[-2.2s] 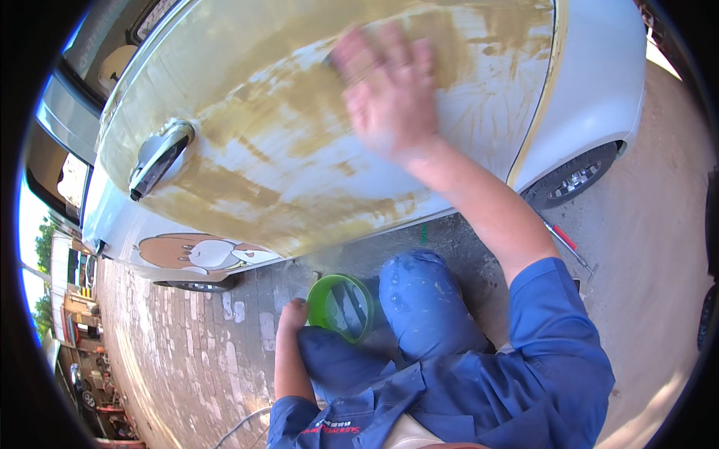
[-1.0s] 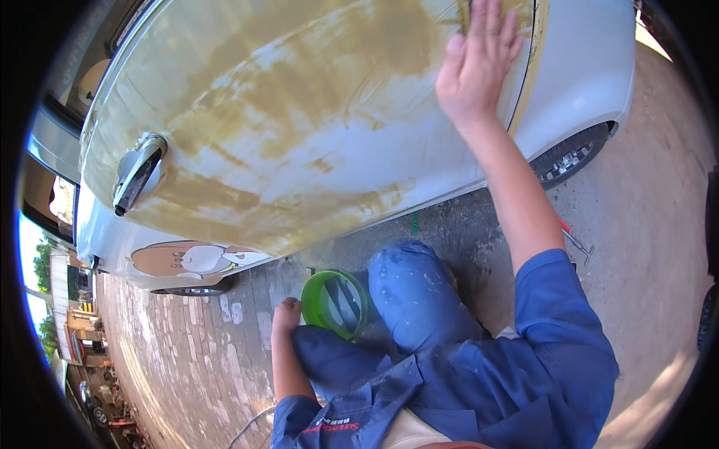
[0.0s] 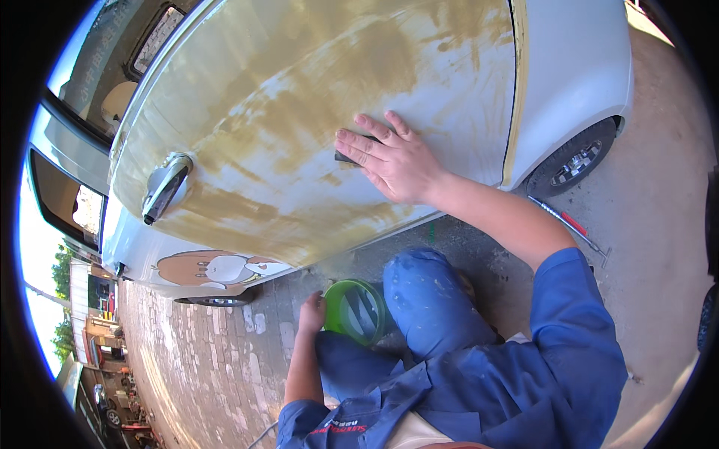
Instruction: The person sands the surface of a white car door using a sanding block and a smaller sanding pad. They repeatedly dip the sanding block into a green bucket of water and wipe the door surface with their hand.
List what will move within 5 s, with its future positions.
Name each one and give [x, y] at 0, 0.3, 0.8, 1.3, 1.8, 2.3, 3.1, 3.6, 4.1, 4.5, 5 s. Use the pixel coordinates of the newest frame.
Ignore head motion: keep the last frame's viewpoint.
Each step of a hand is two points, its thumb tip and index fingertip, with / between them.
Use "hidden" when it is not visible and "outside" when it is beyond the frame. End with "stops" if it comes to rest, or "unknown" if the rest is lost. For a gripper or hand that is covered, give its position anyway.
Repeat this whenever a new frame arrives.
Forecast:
small folded black and yellow sanding pad: [353, 150] [402, 217] [428, 242] [442, 244] [436, 245] [481, 146] [499, 69] [493, 13] [503, 40] [508, 37] [491, 5]
left hand: [323, 301]/[322, 293] [314, 211]/[291, 178] [486, 68]/[479, 9] [342, 134]/[282, 102] [442, 120]/[449, 73] [309, 205]/[273, 186] [303, 220]/[261, 207] stops
right hand: [376, 168]/[355, 145] [409, 225]/[396, 191] [430, 252]/[418, 227] [441, 252]/[436, 225] [431, 257]/[426, 231] [472, 155]/[481, 123] [483, 62]/[501, 25] [489, 50]/[497, 10] [497, 49]/[499, 11] [502, 48]/[503, 12] [493, 41]/[495, 5]

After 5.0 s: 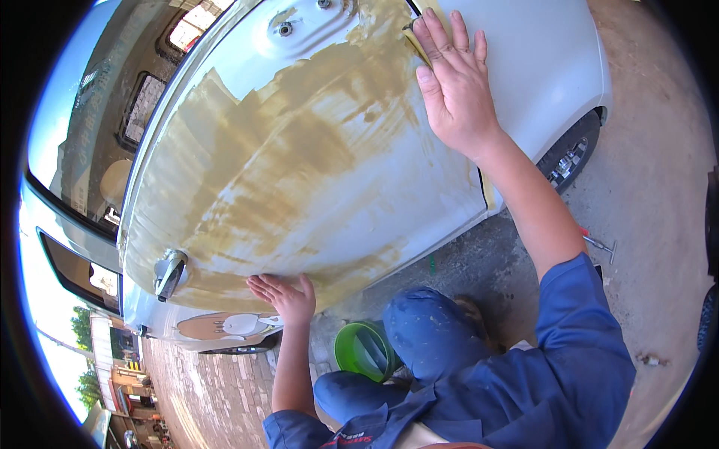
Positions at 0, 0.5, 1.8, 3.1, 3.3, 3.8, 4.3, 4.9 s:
small folded black and yellow sanding pad: [420, 42] [438, 85] [412, 85] [419, 54] [433, 146] [444, 118] [465, 117] hidden
right hand: [431, 83]/[424, 40] [434, 107]/[437, 63] [412, 110]/[411, 67] [422, 107]/[431, 60] [421, 148]/[428, 108] [438, 142]/[450, 104] [459, 134]/[459, 95] unknown

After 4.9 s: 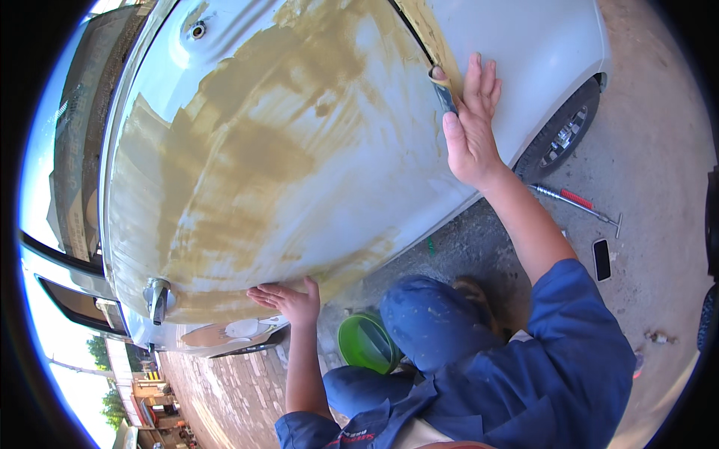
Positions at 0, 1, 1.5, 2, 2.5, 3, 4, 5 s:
small folded black and yellow sanding pad: hidden [443, 95] [390, 236] [347, 357] [352, 368] [363, 391] [360, 367] [363, 370]
left hand: [306, 276]/[258, 287] [309, 277]/[260, 284] [335, 307]/[312, 299] [373, 324]/[379, 321] [331, 318]/[333, 319] [213, 206]/[183, 173] [428, 149]/[444, 98] [381, 206]/[375, 170]

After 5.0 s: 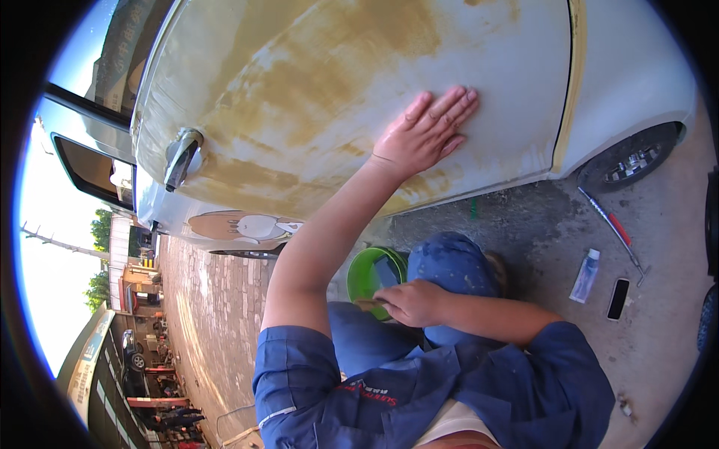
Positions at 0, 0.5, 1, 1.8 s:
small folded black and yellow sanding pad: [372, 304] [379, 300] [391, 292] [411, 278]
green and black sanding block: [386, 274] [386, 274] [386, 274] [406, 270]
left hand: [461, 137]/[470, 98] [368, 126]/[342, 86] [401, 244]/[399, 250] [406, 268]/[412, 268]
right hand: [385, 308]/[378, 299] [390, 305]/[384, 298] [399, 300]/[391, 287] [410, 287]/[406, 280]

